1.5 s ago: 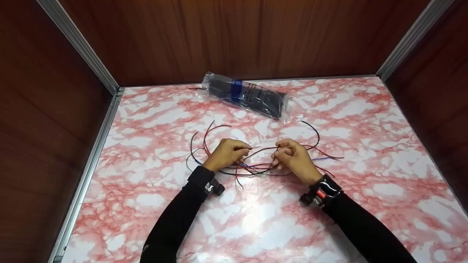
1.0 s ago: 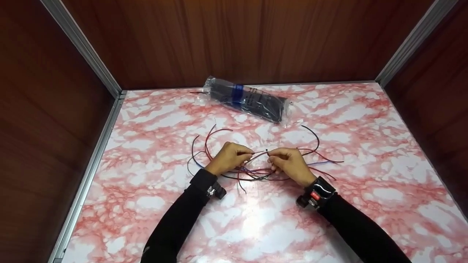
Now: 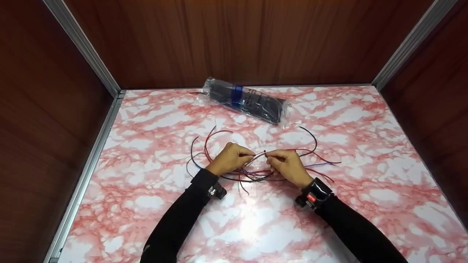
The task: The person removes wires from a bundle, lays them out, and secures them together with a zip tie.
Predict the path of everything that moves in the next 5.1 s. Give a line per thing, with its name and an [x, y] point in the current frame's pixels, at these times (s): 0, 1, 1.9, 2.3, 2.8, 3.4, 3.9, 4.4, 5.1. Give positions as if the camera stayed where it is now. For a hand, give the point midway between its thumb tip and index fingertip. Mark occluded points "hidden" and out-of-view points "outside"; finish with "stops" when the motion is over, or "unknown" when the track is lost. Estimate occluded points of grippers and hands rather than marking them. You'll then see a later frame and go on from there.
black zip tie: [265, 153] [265, 154] [263, 156] [264, 161] [265, 167] [265, 167] [263, 169] [257, 171] [240, 179]
left hand: [258, 154] [257, 154] [262, 154] [261, 155] [263, 155] [268, 155] [266, 158] [258, 158] [248, 159]
right hand: [270, 155] [270, 156] [267, 157] [269, 155] [269, 153] [270, 153] [273, 154] [280, 151] [290, 147]

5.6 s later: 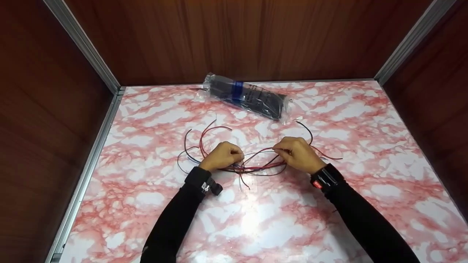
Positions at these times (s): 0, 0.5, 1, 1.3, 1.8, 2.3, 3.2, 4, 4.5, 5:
bundle of colored wires: [254, 167] [254, 168] [254, 167] [253, 166] [253, 166] [251, 165] [251, 165] [245, 166] [247, 166] [251, 165]
black zip tie: [240, 176] [240, 176] [240, 177] hidden hidden hidden hidden [260, 203] [261, 199] [259, 202]
left hand: [246, 156] [248, 158] [247, 161] [245, 162] [241, 166] [242, 165] [244, 165] [241, 165] [239, 165] [237, 165]
right hand: [278, 149] [284, 153] [294, 145] [298, 148] [305, 141] [302, 140] [293, 148] [254, 163] [265, 163] [283, 163]

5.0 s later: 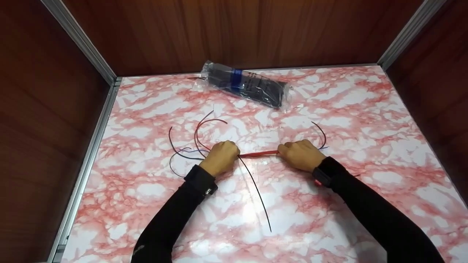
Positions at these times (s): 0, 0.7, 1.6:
black zip tie: [260, 191] [251, 196] hidden
right hand: [283, 152] [293, 154] unknown

